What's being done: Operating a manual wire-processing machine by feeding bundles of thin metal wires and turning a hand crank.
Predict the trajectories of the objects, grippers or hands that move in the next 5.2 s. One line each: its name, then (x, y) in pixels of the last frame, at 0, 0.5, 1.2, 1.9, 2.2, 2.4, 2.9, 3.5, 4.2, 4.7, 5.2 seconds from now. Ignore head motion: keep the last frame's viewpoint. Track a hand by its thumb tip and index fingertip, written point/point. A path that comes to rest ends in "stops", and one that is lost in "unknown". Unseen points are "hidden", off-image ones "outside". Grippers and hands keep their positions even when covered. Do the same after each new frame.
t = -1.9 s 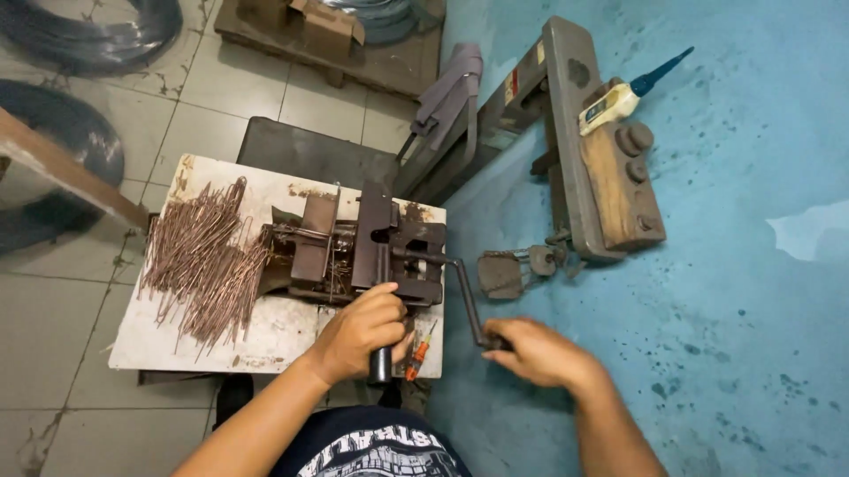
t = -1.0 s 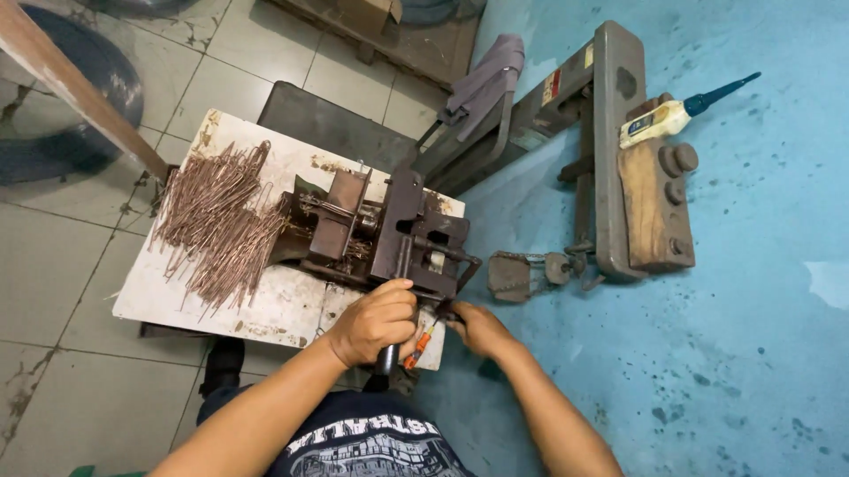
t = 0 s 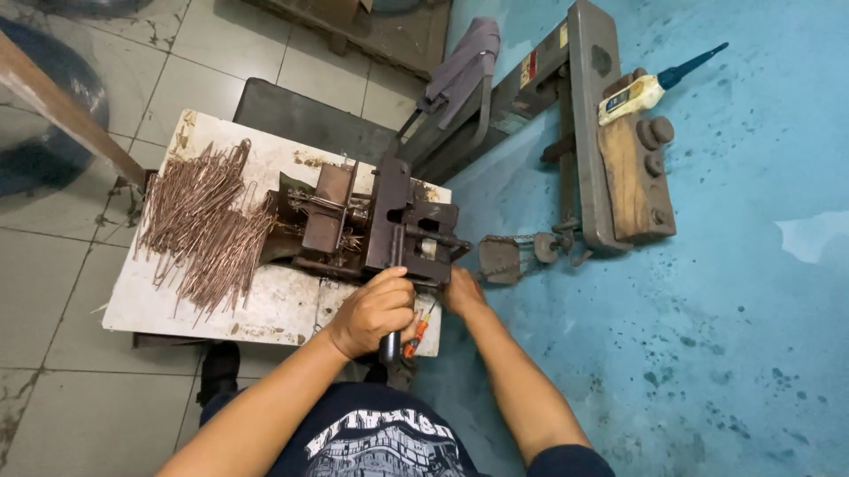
left hand: (424, 319)/(404, 323) (424, 319)/(406, 320) (419, 328)/(411, 318) (407, 317)/(417, 304) (409, 316)/(415, 307) (411, 320)/(418, 307) (410, 318)/(415, 307) (404, 312)/(414, 306) (400, 311)/(413, 308) (399, 310)/(407, 310) (414, 351)/(407, 344)
right hand: (440, 283)/(439, 280) (427, 296)/(442, 269) (382, 308)/(385, 301) (318, 282)/(350, 255) (305, 263)/(351, 235) (308, 264)/(357, 236) (303, 267)/(338, 249) (307, 266)/(345, 247) (303, 257)/(351, 232) (293, 264)/(302, 266) (392, 304)/(394, 292)

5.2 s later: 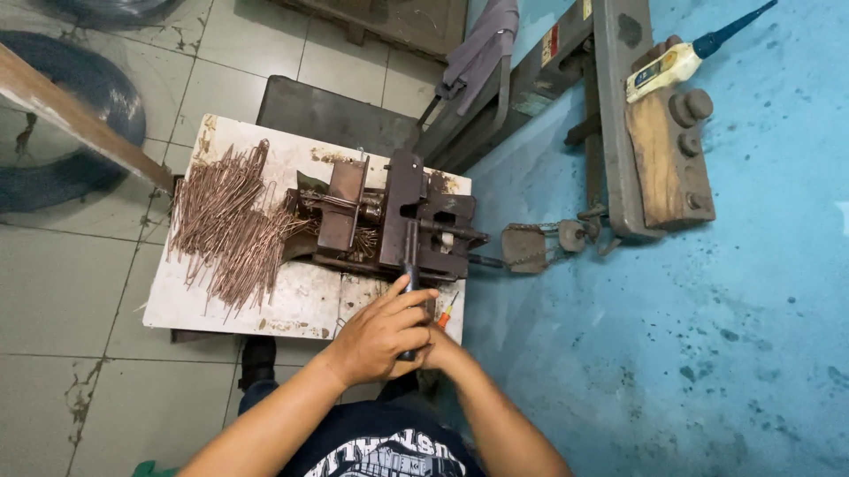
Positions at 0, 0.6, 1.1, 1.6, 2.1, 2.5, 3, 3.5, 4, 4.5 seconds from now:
metal hand crank: (478, 242) (476, 262) (500, 286) (483, 211) (486, 286) (502, 197) (491, 283) (482, 228) (514, 246) (482, 247)
right hand: (410, 302)/(411, 289) (454, 307)/(461, 298) (521, 339)/(518, 329) (483, 189)/(480, 176) (490, 352)/(496, 346) (528, 169)/(526, 154) (506, 349)/(504, 339) (478, 229)/(477, 229) (565, 281)/(552, 268) (474, 255)/(479, 257)

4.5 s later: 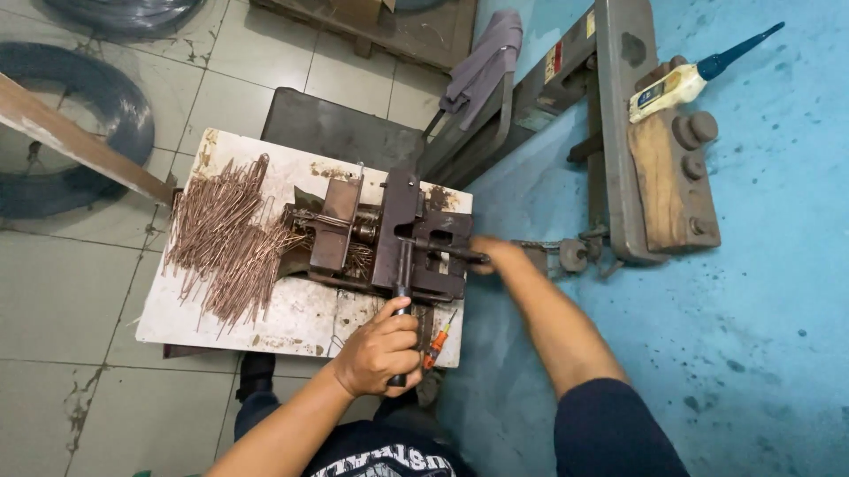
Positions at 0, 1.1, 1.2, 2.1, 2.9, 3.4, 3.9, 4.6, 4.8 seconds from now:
metal hand crank: (478, 260) (503, 300) (502, 302) (486, 280) (482, 272) stops
hinged clamp lever with black handle: (403, 265) (422, 247) (438, 209) (413, 87) stops
left hand: (423, 362)/(407, 368) (478, 280)/(447, 292) (494, 224)/(460, 241) (402, 99)/(401, 58) (277, 261)/(283, 241) (278, 270)/(279, 242) (271, 279)/(269, 248) (315, 259)/(307, 232) (319, 255)/(316, 234)
right hand: (471, 267)/(476, 269) (473, 339)/(491, 343) (471, 330)/(491, 351) (461, 305)/(472, 294) (349, 322)/(358, 279) (316, 307)/(350, 256) (317, 297)/(343, 248) (320, 285)/(340, 260) (326, 283)/(362, 242)

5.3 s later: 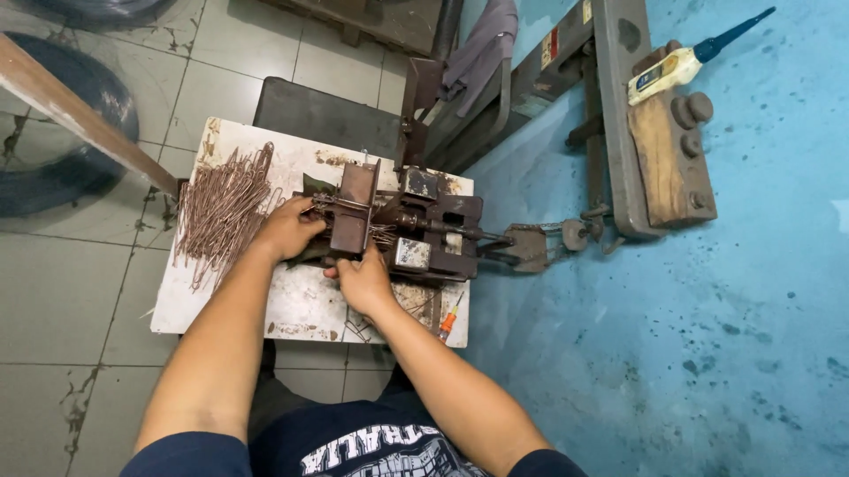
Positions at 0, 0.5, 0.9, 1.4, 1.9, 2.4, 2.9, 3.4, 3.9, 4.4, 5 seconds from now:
thin looped copper wire: hidden hidden hidden hidden hidden hidden hidden (293, 303) (320, 313) (367, 310) (415, 217)
left hand: (324, 230)/(314, 212) (301, 220)/(288, 183) (317, 228)/(303, 189) (326, 234)/(319, 231) (295, 216)/(303, 204) (263, 261)/(253, 251) (264, 286)/(256, 286) (293, 299)/(296, 308) (325, 309)/(326, 321) (346, 305)/(345, 300) (365, 227)/(363, 207)
right hand: (339, 269)/(358, 241) (340, 273)/(357, 254) (337, 258)/(352, 247) (341, 257)/(349, 239) (341, 269)/(351, 245) (343, 292)/(359, 260) (353, 291)/(361, 259) (315, 329)/(322, 305) (354, 316)/(346, 314) (410, 311)/(401, 307) (458, 229)/(457, 222)

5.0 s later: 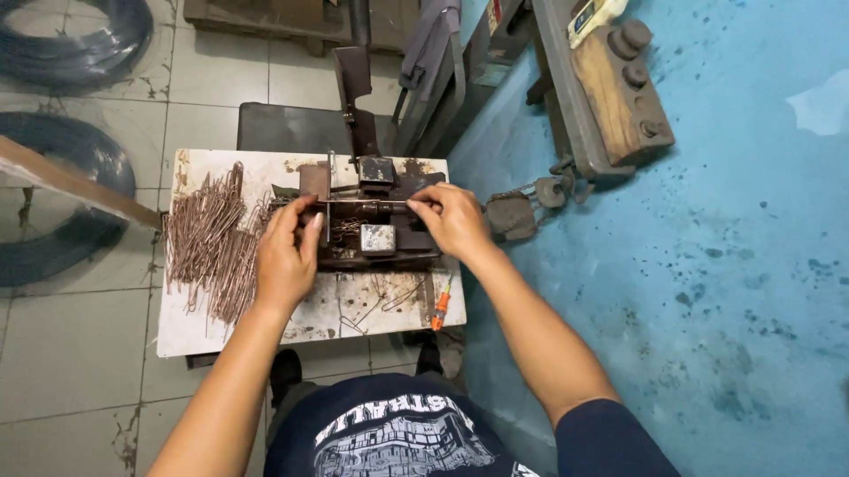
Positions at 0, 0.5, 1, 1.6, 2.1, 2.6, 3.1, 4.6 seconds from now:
metal hand crank: (470, 219) (470, 219) (470, 219) (463, 217) (455, 180) (458, 219) (455, 225) (461, 212)
hinged clamp lever with black handle: (357, 60) (357, 60) (357, 60) (357, 60) (357, 60) (357, 60) (361, 56) (383, 228)
thin looped copper wire: (367, 201) (341, 204) hidden hidden hidden hidden hidden hidden
left hand: (319, 220)/(313, 202) (340, 231)/(336, 203) (338, 223)/(334, 214) (332, 219)/(335, 209) (328, 227)/(347, 190) (343, 219)/(336, 173) outside (418, 293)/(405, 304)
right hand: (414, 205)/(413, 199) (385, 210)/(382, 206) (341, 280)/(343, 272) (456, 231)/(465, 236) (455, 222)/(456, 170) (444, 247)/(449, 225) (427, 271)/(441, 227) (457, 222)/(453, 209)

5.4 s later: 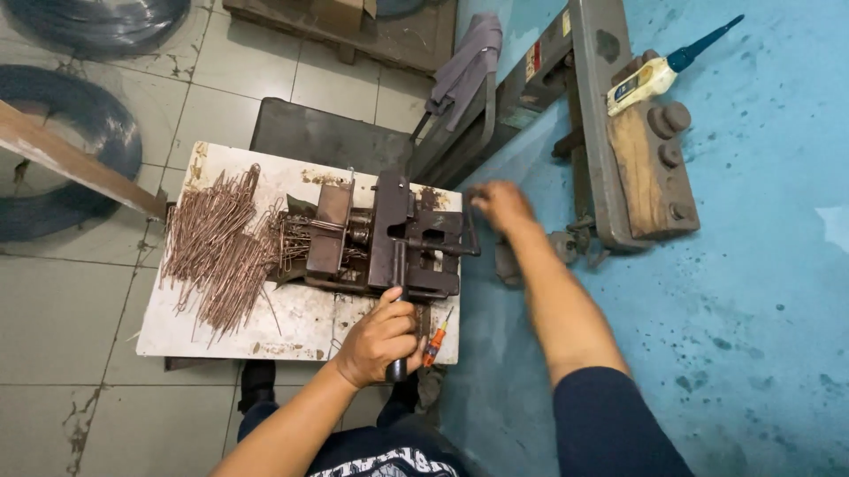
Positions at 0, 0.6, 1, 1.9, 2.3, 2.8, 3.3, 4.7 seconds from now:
metal hand crank: (471, 223) (500, 225) (463, 274) (469, 288) (499, 217) (464, 253) (494, 293) (486, 258)
hinged clamp lever with black handle: (399, 261) (398, 262) (395, 260) (398, 259) (396, 255) (396, 257) (427, 247) (399, 87)
left hand: (427, 340)/(411, 349) (428, 339)/(411, 348) (428, 335)/(412, 344) (428, 342)/(413, 343) (425, 337)/(410, 341) (428, 342)/(410, 341) (480, 266)/(442, 283) (240, 272)/(238, 262)
right hand: (471, 203)/(474, 193) (544, 217)/(545, 192) (456, 321)/(457, 311) (471, 348)/(468, 330) (540, 201)/(538, 184) (450, 289)/(456, 277) (472, 328)/(492, 361) (365, 348)/(369, 341)

